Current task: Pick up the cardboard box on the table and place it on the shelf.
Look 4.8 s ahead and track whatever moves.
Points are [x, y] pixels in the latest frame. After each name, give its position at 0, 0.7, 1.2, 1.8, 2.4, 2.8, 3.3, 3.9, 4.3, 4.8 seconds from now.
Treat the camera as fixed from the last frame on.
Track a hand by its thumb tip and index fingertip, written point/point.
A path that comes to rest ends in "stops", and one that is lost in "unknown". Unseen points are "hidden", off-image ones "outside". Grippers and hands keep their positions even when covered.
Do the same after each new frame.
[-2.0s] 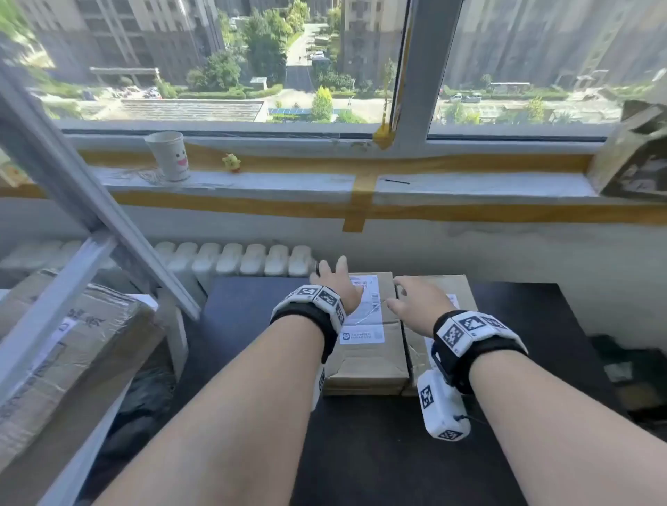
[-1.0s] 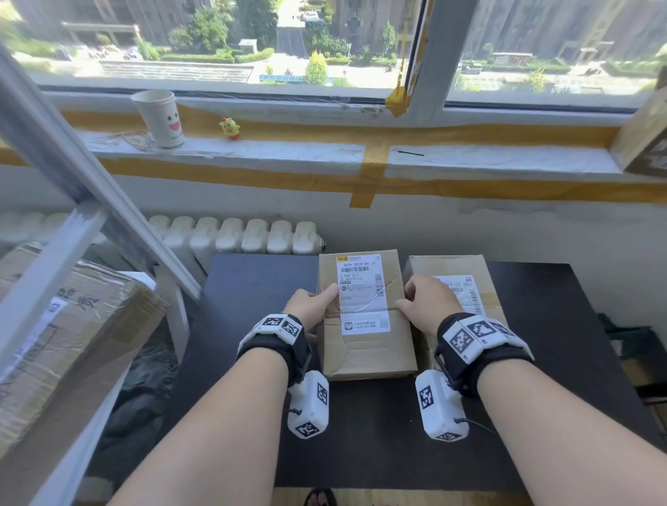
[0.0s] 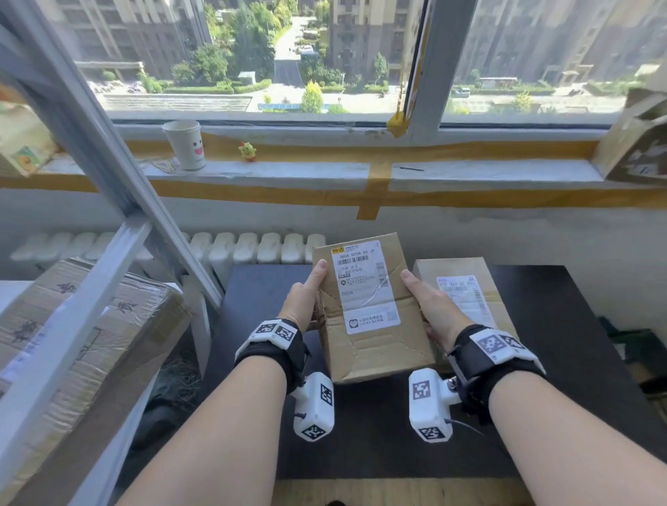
cardboard box with yellow-marked white label: [371, 308] [396, 405] outside outside hidden hidden hidden hidden hidden hidden
left hand: [326, 258]/[333, 297] [344, 329]/[347, 366] outside/[272, 490] outside unknown
right hand: [398, 270]/[391, 288] [434, 365]/[423, 366] outside unknown

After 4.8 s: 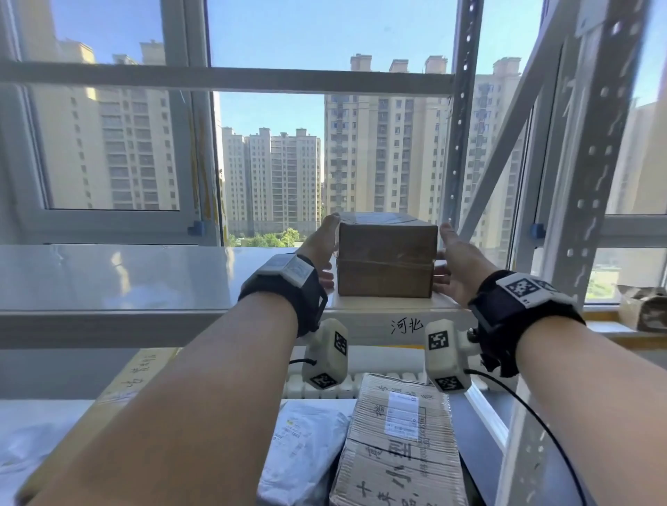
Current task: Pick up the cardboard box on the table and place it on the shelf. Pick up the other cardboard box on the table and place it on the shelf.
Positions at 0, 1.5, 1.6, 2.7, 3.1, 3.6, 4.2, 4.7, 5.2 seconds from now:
taped cardboard box with long white label: [613, 411] [613, 411] [613, 411] [613, 411] [613, 411] [613, 411] [640, 408] [662, 429] [649, 479]
left hand: [341, 214]/[341, 250] outside/[652, 469] outside/[654, 463] outside/[665, 455] [615, 413]/[603, 422] [590, 399]/[583, 420] [617, 378]/[600, 408] [640, 391]/[603, 420] [615, 435]/[597, 469]
right hand: [439, 221]/[418, 254] outside outside outside outside [633, 392]/[631, 411] [649, 384]/[649, 411] outside [648, 447]/[658, 466]

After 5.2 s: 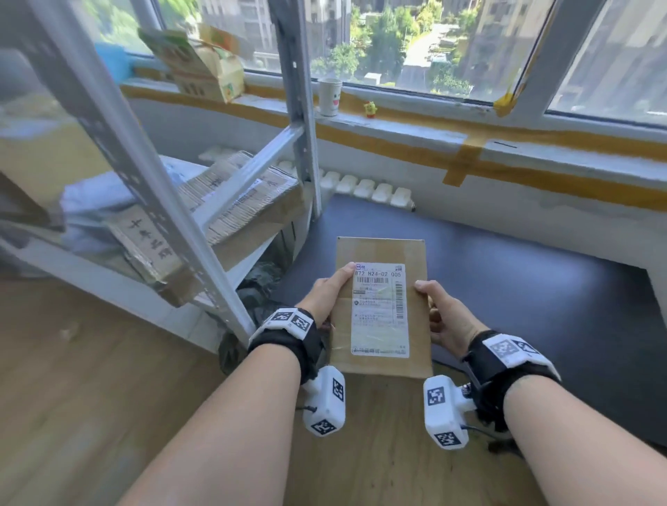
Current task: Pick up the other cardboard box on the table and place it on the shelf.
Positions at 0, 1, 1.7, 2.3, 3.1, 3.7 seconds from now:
taped cardboard box with long white label: [380, 307] outside outside outside outside outside
left hand: [359, 256]/[355, 284] outside outside outside outside outside
right hand: [414, 284]/[411, 303] outside/[3, 332] outside outside outside outside

